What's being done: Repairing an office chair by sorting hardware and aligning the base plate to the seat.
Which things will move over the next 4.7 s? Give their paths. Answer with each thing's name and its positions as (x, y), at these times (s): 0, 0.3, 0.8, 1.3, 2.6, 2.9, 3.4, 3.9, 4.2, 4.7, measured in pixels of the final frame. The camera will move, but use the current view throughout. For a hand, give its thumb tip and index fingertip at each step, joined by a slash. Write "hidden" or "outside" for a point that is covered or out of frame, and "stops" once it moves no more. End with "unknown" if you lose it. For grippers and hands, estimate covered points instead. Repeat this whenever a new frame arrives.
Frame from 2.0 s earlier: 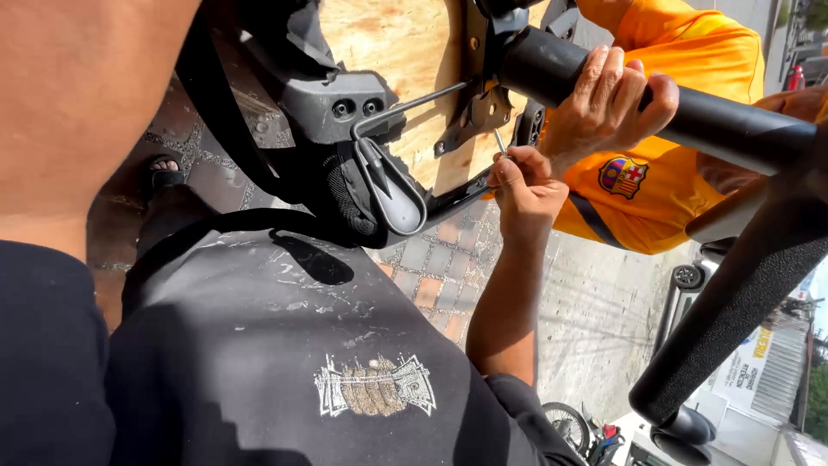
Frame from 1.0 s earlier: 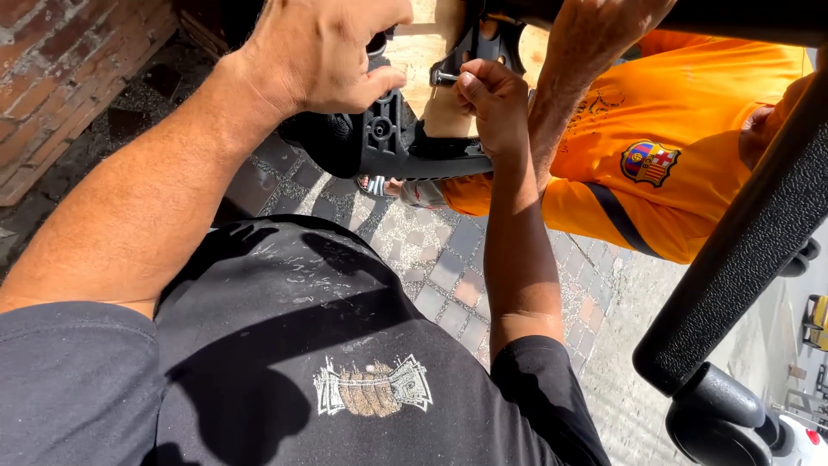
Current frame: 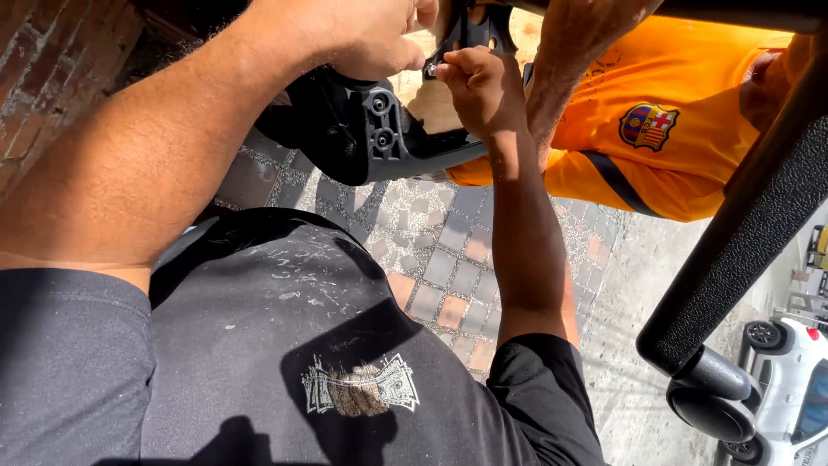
left hand: (420, 64)/(417, 34) (424, 63)/(421, 28) (423, 32)/(383, 35) (413, 15)/(336, 36) (360, 49)/(353, 44) (354, 47)/(358, 40) stops
right hand: (441, 68)/(446, 71) (440, 68)/(460, 82) (435, 74)/(458, 86) (445, 72)/(463, 84) (440, 71)/(456, 81) (438, 69)/(459, 85) (448, 72)/(459, 86) (438, 71)/(453, 78) stops

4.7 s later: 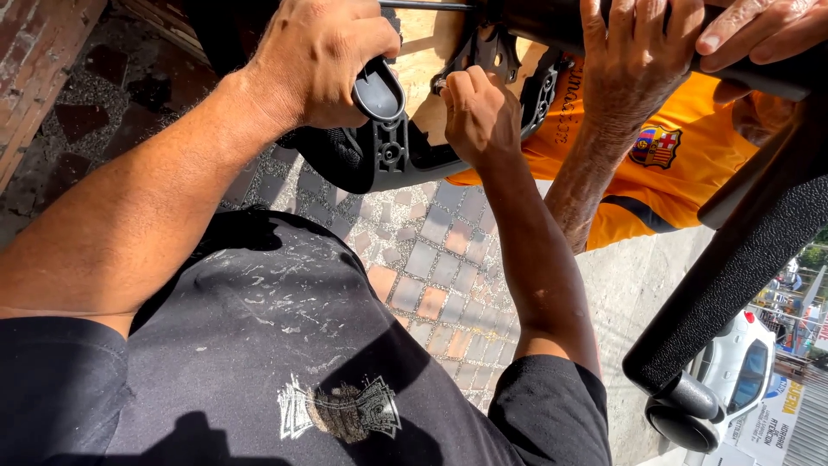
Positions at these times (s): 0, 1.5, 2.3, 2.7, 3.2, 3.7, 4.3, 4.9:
left hand: (367, 71)/(373, 62) (365, 71)/(367, 62) (366, 72)/(371, 61) (363, 75)/(368, 64) (366, 68)/(353, 68) (372, 77)/(353, 68) (374, 78)/(366, 66) (374, 75)/(358, 68)

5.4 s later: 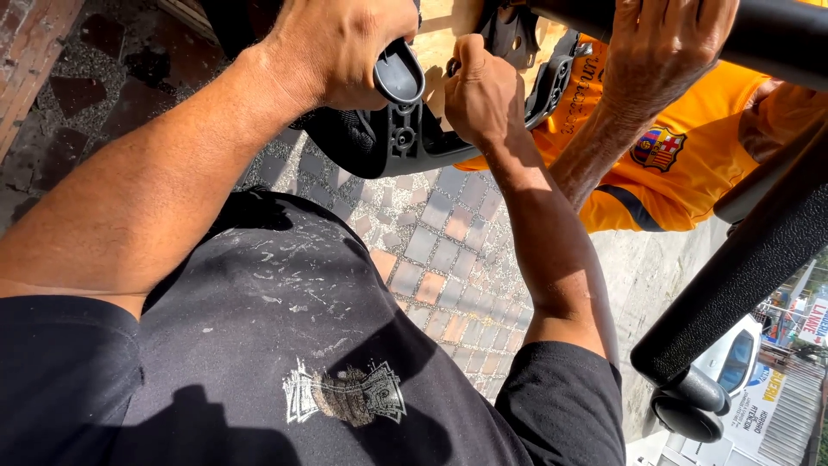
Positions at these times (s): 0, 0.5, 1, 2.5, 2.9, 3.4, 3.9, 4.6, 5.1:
right hand: (470, 73)/(460, 64) (466, 70)/(476, 58) (467, 69)/(475, 88) (464, 70)/(489, 91) (468, 66)/(474, 82) (471, 73)/(476, 79) (471, 74)/(477, 72) (470, 68)/(477, 77) (468, 61)/(483, 84)

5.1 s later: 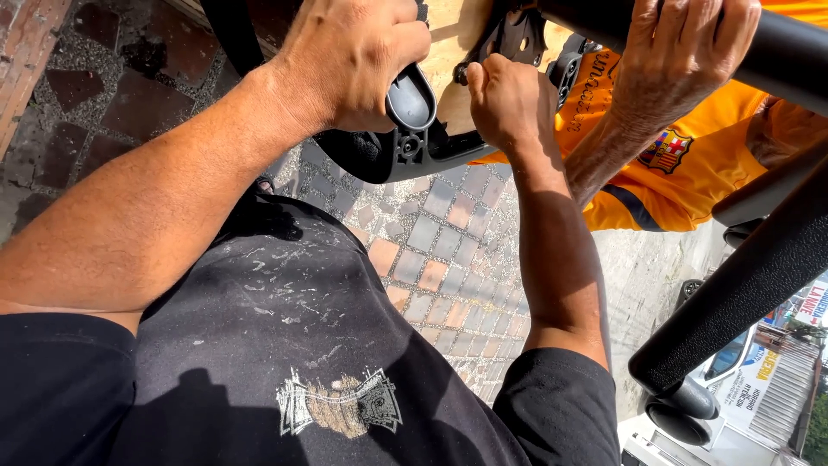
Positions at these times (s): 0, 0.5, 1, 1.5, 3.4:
right hand: (472, 67)/(487, 90) (472, 71)/(488, 103) (471, 75)/(483, 89) (475, 79)/(481, 88) (472, 155)/(489, 156)

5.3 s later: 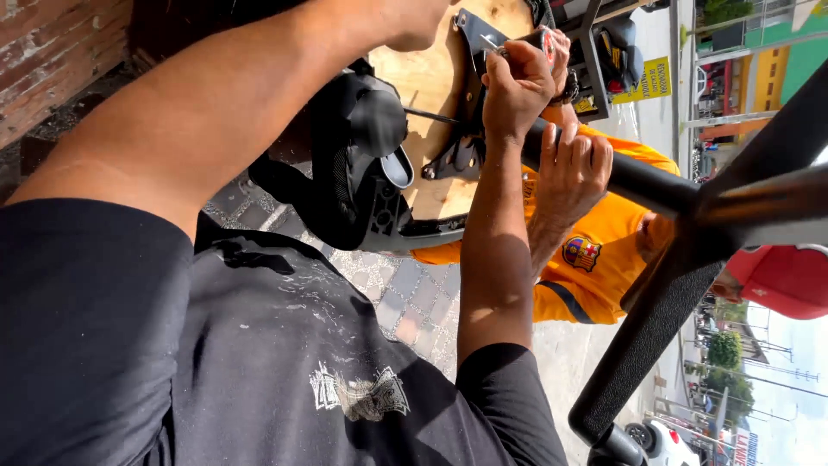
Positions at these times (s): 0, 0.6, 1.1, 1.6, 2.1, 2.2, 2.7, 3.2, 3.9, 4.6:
small silver hex key: (492, 44) (484, 31) (480, 31) (484, 29) (482, 22) (484, 22) (482, 16) (499, 25) hidden hidden
right hand: (495, 54)/(502, 46) (484, 41)/(482, 30) (484, 40)/(487, 34) (496, 38)/(498, 31) (495, 30)/(495, 27) (495, 30)/(497, 23) (499, 19)/(492, 26) (490, 31)/(494, 20) (494, 14)/(498, 7) (490, 34)/(492, 39)

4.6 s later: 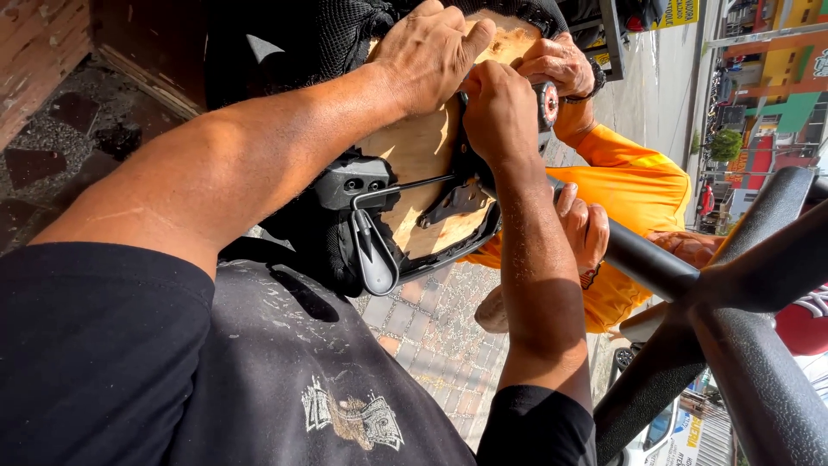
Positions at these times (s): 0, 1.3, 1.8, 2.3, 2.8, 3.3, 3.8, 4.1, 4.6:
left hand: (457, 55)/(483, 32) (456, 58)/(480, 18) (452, 67)/(471, 38) (460, 65)/(457, 69) (457, 52)/(467, 48) (458, 57)/(476, 36) (455, 57)/(479, 38) (457, 55)/(475, 38) (454, 50)/(472, 37)
right hand: (477, 81)/(479, 86) (472, 76)/(465, 74) (472, 75)/(483, 85) (477, 69)/(490, 88) (477, 73)/(493, 83) (472, 59)/(484, 75) (473, 68)/(485, 77) (471, 65)/(486, 83) (478, 78)/(480, 82)

